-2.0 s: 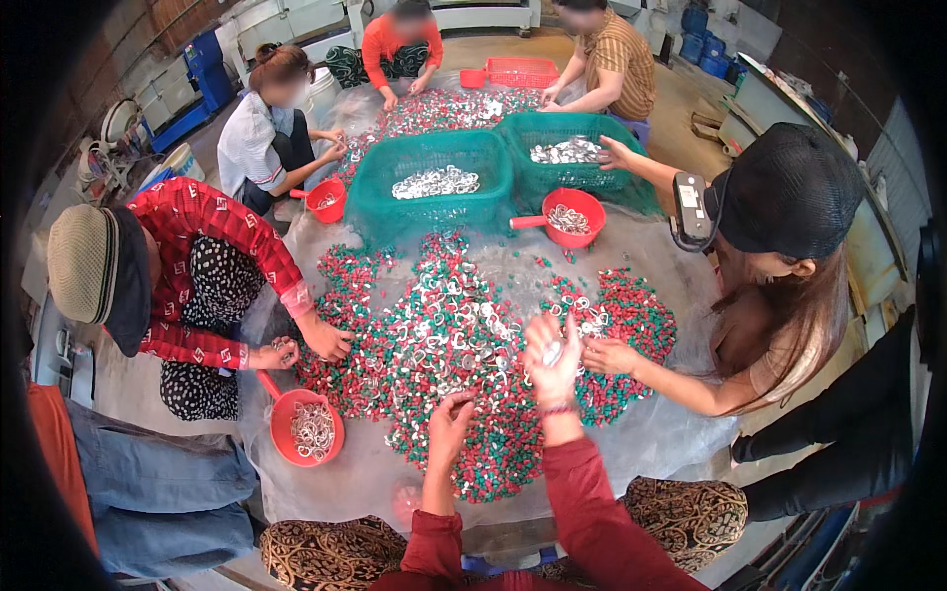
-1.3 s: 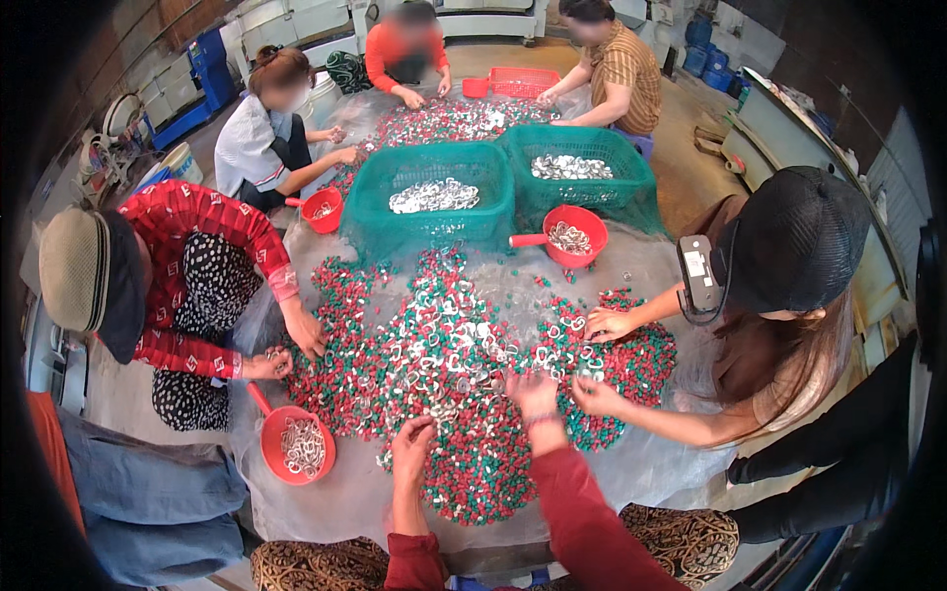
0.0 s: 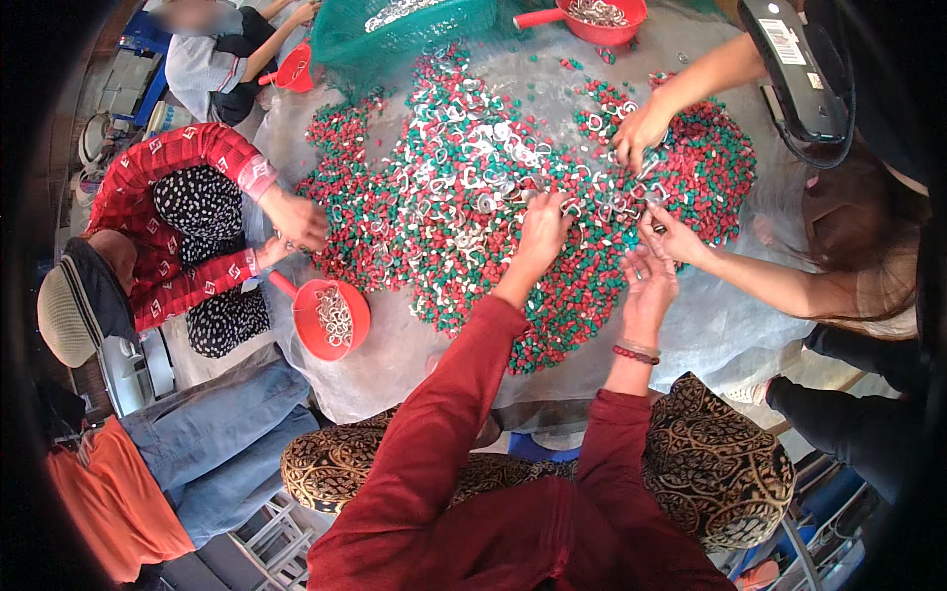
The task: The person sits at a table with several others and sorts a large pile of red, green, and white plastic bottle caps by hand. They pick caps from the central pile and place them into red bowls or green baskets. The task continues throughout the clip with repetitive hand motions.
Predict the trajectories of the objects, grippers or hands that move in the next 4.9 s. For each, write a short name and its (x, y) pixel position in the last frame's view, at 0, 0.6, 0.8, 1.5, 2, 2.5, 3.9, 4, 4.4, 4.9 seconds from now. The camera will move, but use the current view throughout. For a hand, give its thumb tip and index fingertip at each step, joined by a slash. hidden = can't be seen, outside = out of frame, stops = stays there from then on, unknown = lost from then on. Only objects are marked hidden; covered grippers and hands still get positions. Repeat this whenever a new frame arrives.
bunch of silver metal rings: hidden hidden hidden (584, 274) (564, 287) (542, 301) (613, 282) (612, 281) (623, 292) (608, 291)
left hand: (566, 214)/(565, 197) (472, 284)/(466, 277) (484, 282)/(479, 273) (474, 269)/(466, 254) (481, 251)/(467, 249) (527, 292)/(517, 271) (533, 255)/(533, 252) (497, 247)/(498, 242) (476, 255)/(488, 243) (465, 277)/(456, 268)
right hand: (653, 251)/(652, 239) (571, 225)/(575, 207) (539, 207)/(539, 188) (582, 267)/(583, 250) (584, 278)/(581, 271) (547, 269)/(522, 264) (625, 263)/(616, 243) (630, 260)/(616, 239) (637, 273)/(625, 246) (534, 260)/(529, 254)

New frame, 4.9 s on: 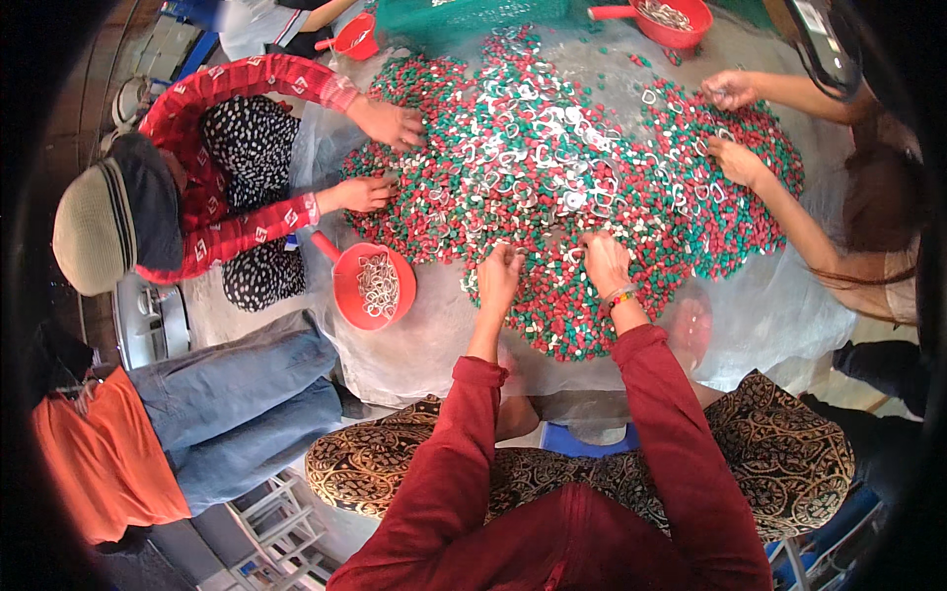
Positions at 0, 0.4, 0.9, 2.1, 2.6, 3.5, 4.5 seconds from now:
bunch of silver metal rings: (671, 279) (659, 278) (645, 277) (625, 296) (632, 294) stops
left hand: (521, 257)/(512, 248) (532, 239)/(533, 225) (581, 212)/(579, 207) (631, 263)/(626, 243) (589, 239)/(596, 224) (589, 234)/(586, 229) (627, 269)/(627, 255)
right hand: (592, 248)/(587, 241) (583, 265)/(583, 255) (656, 261)/(649, 257) (645, 271)/(624, 266) (645, 275)/(634, 256) (651, 268)/(639, 270) (659, 255)/(627, 247)

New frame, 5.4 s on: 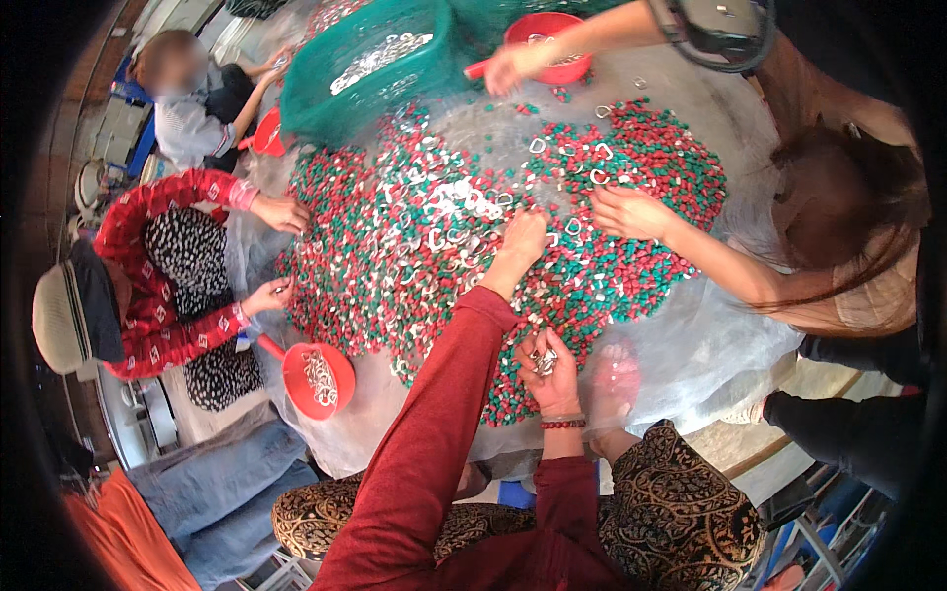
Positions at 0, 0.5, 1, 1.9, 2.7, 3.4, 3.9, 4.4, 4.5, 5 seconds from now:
bunch of silver metal rings: (545, 361) (572, 349) (542, 341) (417, 96) hidden hidden hidden hidden hidden hidden
left hand: (544, 235)/(546, 218) (492, 294)/(487, 271) (480, 276)/(473, 272) (428, 339)/(427, 331) (480, 368)/(476, 365) (470, 347)/(454, 344) (479, 343)/(475, 333) (438, 305)/(437, 295) (420, 285)/(417, 276) (458, 282)/(449, 278)
right hand: (553, 328)/(547, 351) (590, 326)/(579, 326) (556, 318)/(544, 306) (438, 64)/(412, 80) (474, 113)/(462, 80) (531, 286)/(515, 259) (541, 332)/(537, 318) (537, 322)/(522, 308) (540, 324)/(531, 310) (545, 330)/(541, 318)

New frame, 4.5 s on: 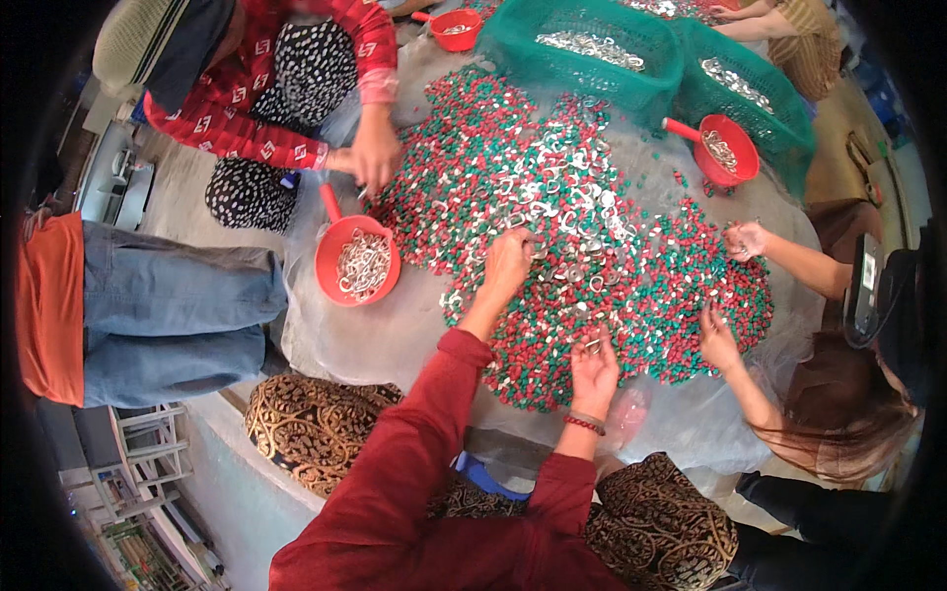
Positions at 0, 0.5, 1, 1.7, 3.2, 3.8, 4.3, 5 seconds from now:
bunch of silver metal rings: (593, 346) (589, 356) (584, 363) (578, 363) (580, 356) (601, 359) (589, 361) (589, 359)
left hand: (531, 246)/(532, 238) (554, 265)/(547, 257) (585, 348)/(591, 337) (534, 283)/(528, 276) (601, 331)/(601, 314) (547, 294)/(546, 279) (508, 275)/(511, 260) (513, 291)/(507, 274)

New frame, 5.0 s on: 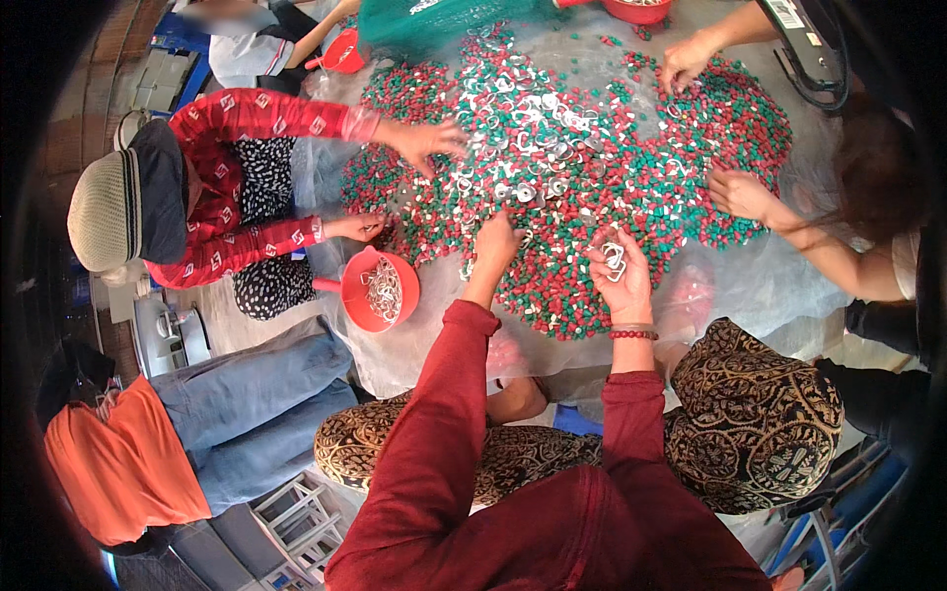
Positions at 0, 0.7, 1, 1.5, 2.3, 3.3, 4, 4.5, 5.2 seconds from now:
bunch of silver metal rings: (614, 260) (626, 263) (653, 270) (618, 260) (627, 253) (481, 249) (379, 297) hidden hidden
left hand: (522, 231)/(510, 220) (548, 222)/(537, 231) (553, 232)/(547, 216) (552, 214)/(546, 209) (545, 219)/(539, 206) (448, 251)/(453, 225) (351, 288)/(352, 279) (488, 245)/(481, 238) (599, 225)/(595, 210)
right hand: (624, 231)/(610, 228) (636, 236)/(623, 232) (687, 249)/(671, 270) (641, 239)/(625, 216) (633, 231)/(625, 220) (488, 198)/(468, 194) (617, 193)/(583, 197) (647, 213)/(641, 199) (630, 209)/(608, 200)

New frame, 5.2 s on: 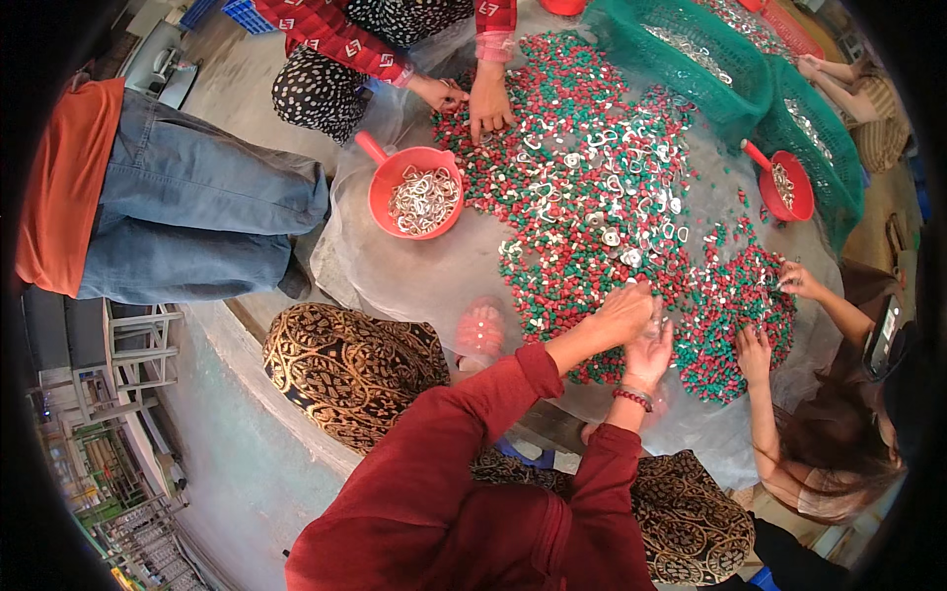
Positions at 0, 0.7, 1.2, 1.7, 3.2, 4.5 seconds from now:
a few silver metal D-rings: (653, 328) (643, 349) (650, 358) (665, 331) hidden hidden
left hand: (648, 314)/(653, 301) (652, 257)/(658, 252) (640, 321)/(661, 301) (668, 345)/(676, 320) (610, 296)/(620, 272) (618, 246)/(618, 226)
right hand: (670, 320)/(660, 299) (666, 340)/(664, 317) (675, 353)/(670, 330) (686, 332)/(676, 314) (672, 368)/(677, 367) (609, 293)/(618, 280)

